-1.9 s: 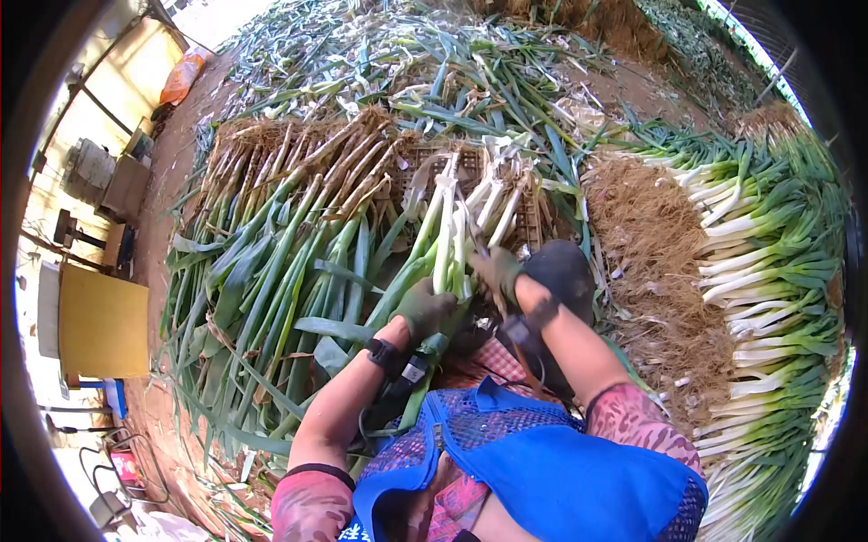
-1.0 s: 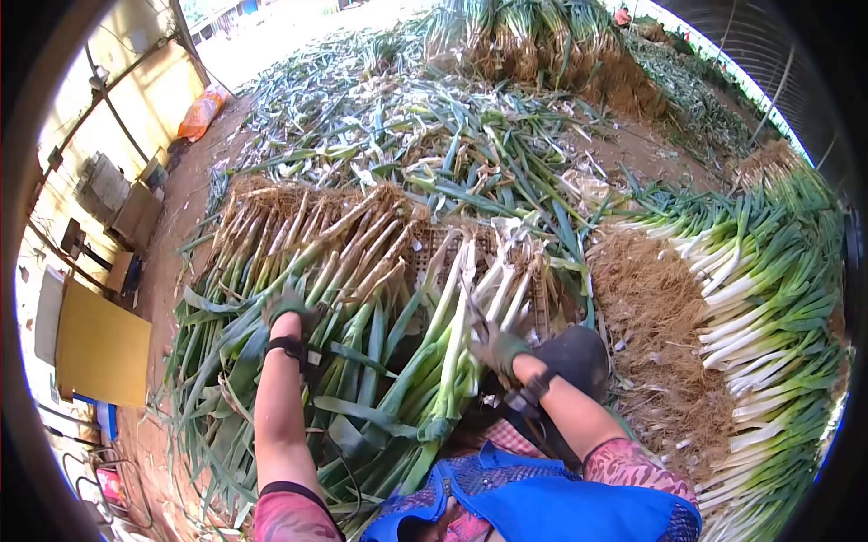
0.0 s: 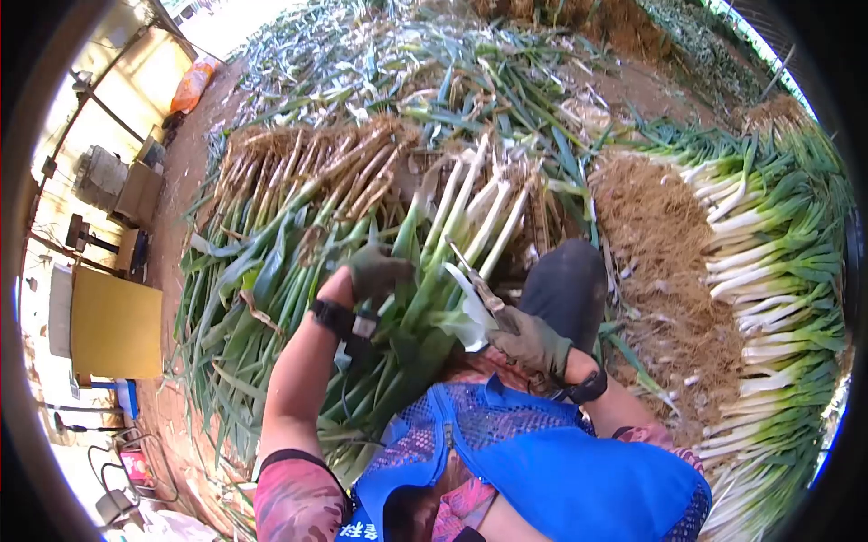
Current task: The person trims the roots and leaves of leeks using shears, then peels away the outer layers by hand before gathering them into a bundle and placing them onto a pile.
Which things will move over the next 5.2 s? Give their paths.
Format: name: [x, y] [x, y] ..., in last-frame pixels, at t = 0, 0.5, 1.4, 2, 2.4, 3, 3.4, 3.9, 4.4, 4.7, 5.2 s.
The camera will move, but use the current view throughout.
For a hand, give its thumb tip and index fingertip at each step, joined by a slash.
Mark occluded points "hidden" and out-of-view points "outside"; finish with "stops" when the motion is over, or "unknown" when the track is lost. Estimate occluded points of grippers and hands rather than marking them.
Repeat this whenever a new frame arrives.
metal nozzle trimming tool with hose: [486, 295] [459, 286] [416, 245] [418, 242] [428, 225] [440, 265] [468, 271] [468, 268] [466, 296] [458, 295] [446, 224]
slender green leek: [396, 257] [396, 261] [394, 264] [394, 264] [380, 275] [416, 265] [416, 265] [416, 265] hidden hidden hidden
thick leek with broad blue-green leaves: hidden hidden hidden hidden hidden [240, 265] [271, 232] [316, 250] [405, 269] [406, 272] [405, 264]
left hand: [410, 268]/[409, 275] [404, 263]/[406, 279] [395, 276]/[400, 279] [400, 275]/[398, 283] [373, 288]/[369, 297] [223, 280]/[214, 265] [280, 241]/[273, 235] [322, 272]/[306, 264] [413, 277]/[393, 284] [415, 282]/[407, 268] [390, 288]/[407, 279]
right hand: [490, 335]/[494, 323] [456, 318]/[465, 302] [407, 261]/[434, 273] [405, 255]/[428, 269] [418, 234]/[433, 249] [450, 300]/[463, 260] [475, 305]/[486, 278] [474, 299]/[484, 279] [477, 330]/[467, 312] [465, 322]/[467, 320] [432, 219]/[440, 238]

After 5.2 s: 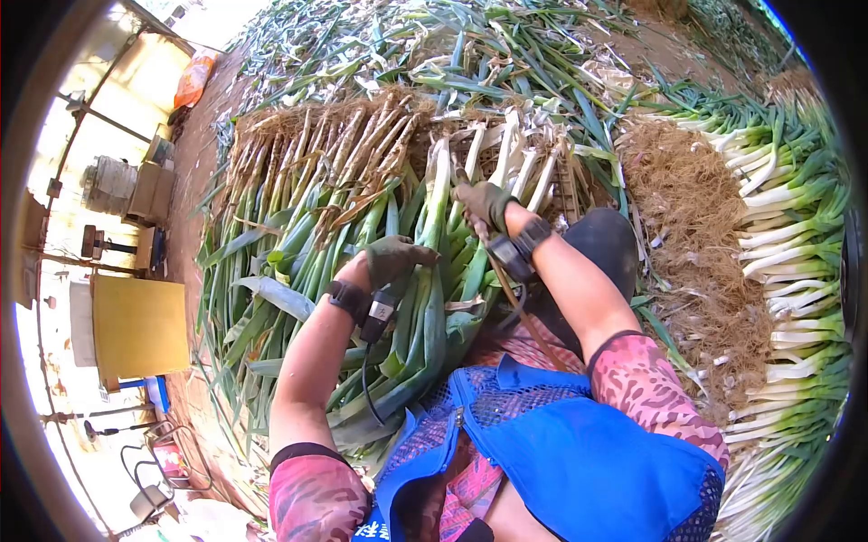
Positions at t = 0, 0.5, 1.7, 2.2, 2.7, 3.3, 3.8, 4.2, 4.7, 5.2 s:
metal nozzle trimming tool with hose: [469, 198] [489, 264] [465, 193] [482, 226] [463, 249] [521, 237] [487, 250] [469, 269] [471, 256] [465, 255]
thick leek with broad blue-green leaves: [427, 244] [439, 245] [434, 256] [435, 266] stops
pale green leek with roots: hidden hidden hidden [302, 231] [326, 236] [362, 216] [402, 226] [417, 225] [420, 226] [410, 222]
left hand: [413, 270]/[430, 259] [452, 260]/[433, 255] [435, 259]/[433, 276] [324, 237]/[305, 228] [354, 248]/[338, 236] [366, 228]/[353, 224] [419, 236]/[407, 239] [430, 237]/[418, 236] [433, 241]/[412, 234] [411, 243]/[394, 232]
right hand: [454, 193]/[464, 213] [493, 298]/[501, 299] [455, 200]/[468, 218] [477, 244]/[489, 255] [468, 282]/[471, 280] [521, 266]/[516, 269] [492, 282]/[497, 281] [481, 302]/[487, 295] [479, 294]/[489, 296] [466, 283]/[472, 293]

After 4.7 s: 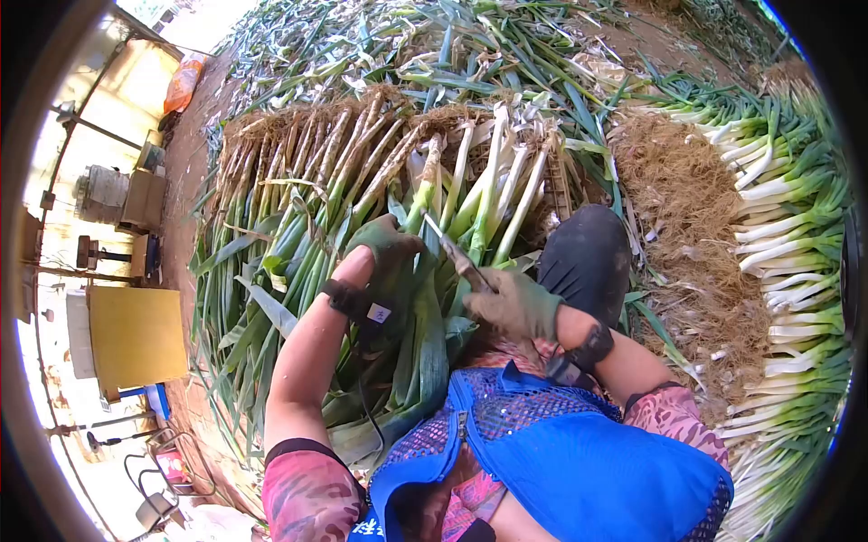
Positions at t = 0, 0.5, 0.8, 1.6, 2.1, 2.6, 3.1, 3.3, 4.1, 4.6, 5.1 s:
metal nozzle trimming tool with hose: [460, 260] [454, 259] [457, 215] [454, 185] [442, 214] [491, 227] [476, 227] [471, 267] [450, 269] [462, 234] [479, 186]
pale green leek with roots: [406, 234] [395, 230] [407, 235] [390, 244] [372, 236] [372, 236] hidden hidden hidden hidden hidden
long leek with yellow-green sheath: hidden hidden hidden hidden [356, 206] [127, 199] [384, 205] [376, 227] [383, 216] [386, 214] [386, 225]
left hand: [422, 245]/[401, 238] [399, 247]/[383, 236] [400, 255]/[386, 239] [396, 272]/[373, 269] [376, 205]/[365, 198] [141, 159]/[142, 145] [410, 206]/[388, 185] [384, 245]/[375, 236] [393, 224]/[389, 223] [395, 228]/[389, 222] [391, 238]/[390, 218]
right hand: [469, 300]/[480, 301] [456, 289]/[463, 298] [449, 228]/[464, 246] [442, 191]/[456, 209] [439, 233]/[451, 249] [486, 247]/[491, 258] [468, 244]/[472, 255] [474, 298]/[476, 297] [453, 305]/[462, 303] [457, 246]/[468, 259] [463, 193]/[476, 208]

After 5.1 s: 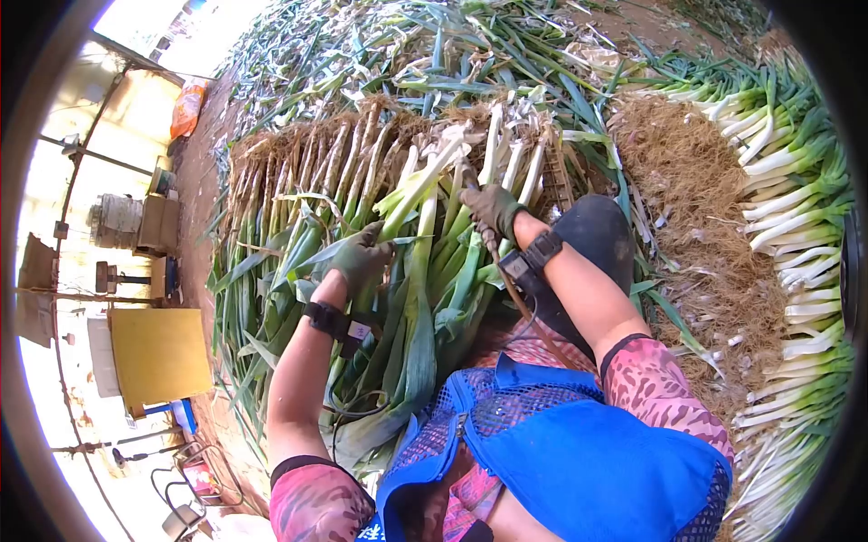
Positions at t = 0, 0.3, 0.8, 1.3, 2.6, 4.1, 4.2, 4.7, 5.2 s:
metal nozzle trimming tool with hose: [473, 187] [482, 183] [476, 185] [471, 179] [471, 242] [426, 263] [429, 246] [408, 252] [402, 270]
long leek with yellow-green sheath: [385, 233] [401, 255] [394, 264] [387, 268] [366, 258] stops
thin leafy leek: hidden hidden hidden hidden [341, 228] [361, 231] [361, 231] [353, 232] [350, 236]
left hand: [390, 245]/[389, 226] [404, 270]/[400, 244] [398, 273]/[392, 255] [398, 283]/[386, 267] [339, 227]/[333, 228] [378, 233]/[366, 224] [378, 235]/[366, 227] [362, 226]/[362, 230] [354, 226]/[357, 238]
right hand: [458, 196]/[473, 209] [468, 189]/[483, 208] [469, 202]/[473, 209] [457, 187]/[469, 201] [476, 279]/[482, 280] [427, 295]/[444, 294] [428, 272]/[447, 282] [408, 284]/[423, 287] [404, 299]/[417, 295]

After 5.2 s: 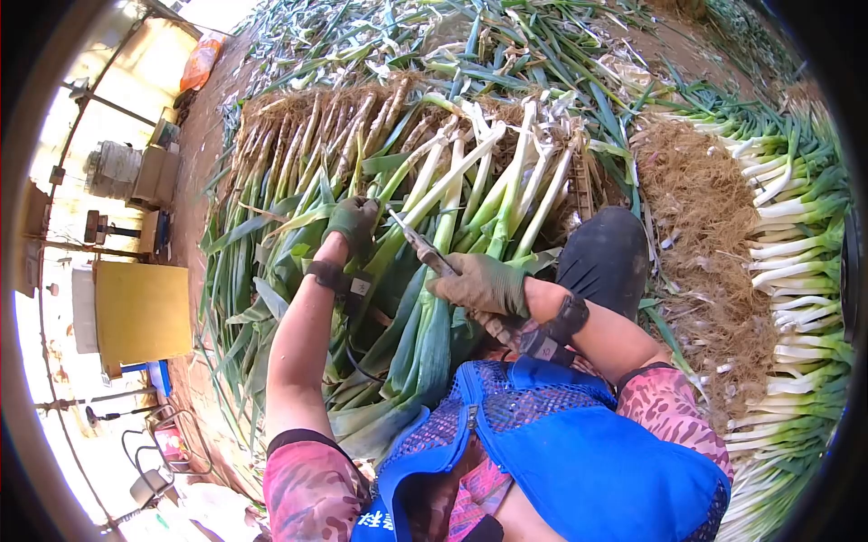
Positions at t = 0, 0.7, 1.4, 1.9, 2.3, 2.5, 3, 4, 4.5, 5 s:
metal nozzle trimming tool with hose: [430, 256] [429, 241] [474, 178] [469, 198] [488, 216] [494, 219] [491, 264] [469, 184] [462, 172] [466, 165]
thin leafy leek: [369, 211] [369, 214] [389, 236] [383, 240] [383, 240] hidden hidden hidden hidden hidden
leek with bent outer leaves: hidden hidden hidden [346, 223] [310, 187] [414, 246] [424, 223] [433, 225] stops
left hand: [374, 202]/[374, 214] [370, 204]/[365, 213] [397, 241]/[381, 243] [359, 225]/[349, 222] [331, 184]/[336, 193] [402, 252]/[385, 261] [453, 234]/[417, 214] [446, 252]/[435, 244] stops
right hand: [431, 286]/[441, 284] [429, 267]/[443, 266] [462, 189]/[481, 209] [463, 220]/[482, 233] [478, 238]/[485, 244] [484, 238]/[493, 250] [492, 296]/[494, 298] [455, 188]/[468, 217] [449, 181]/[465, 202] [455, 171]/[468, 196]

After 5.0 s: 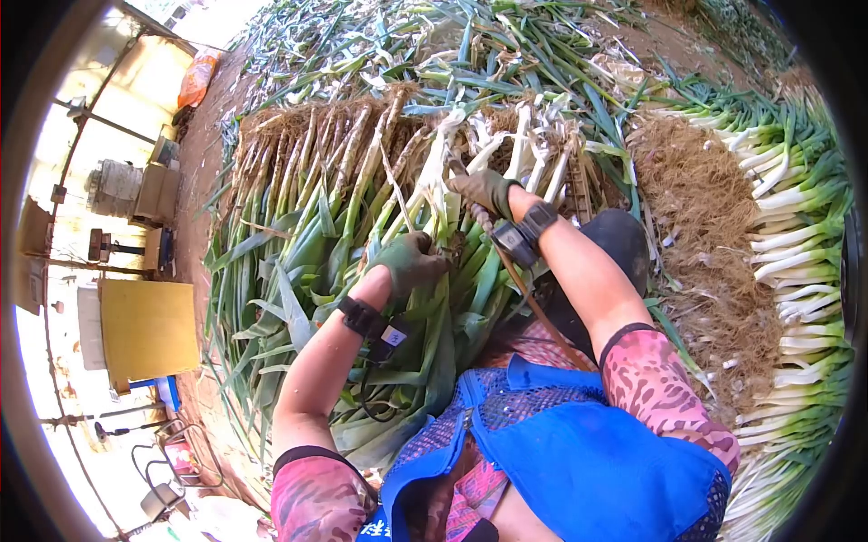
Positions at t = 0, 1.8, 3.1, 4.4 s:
metal nozzle trimming tool with hose: [461, 176] [539, 190] hidden hidden
bundle of peeled leeks: hidden [425, 242] [400, 209] [334, 237]
left hand: [444, 263]/[433, 259] [154, 266]/[156, 246] [370, 188]/[375, 183] [331, 340]/[334, 267]
right hand: [451, 182]/[465, 207] [441, 203]/[436, 203] [456, 156]/[442, 155] [402, 108]/[467, 30]

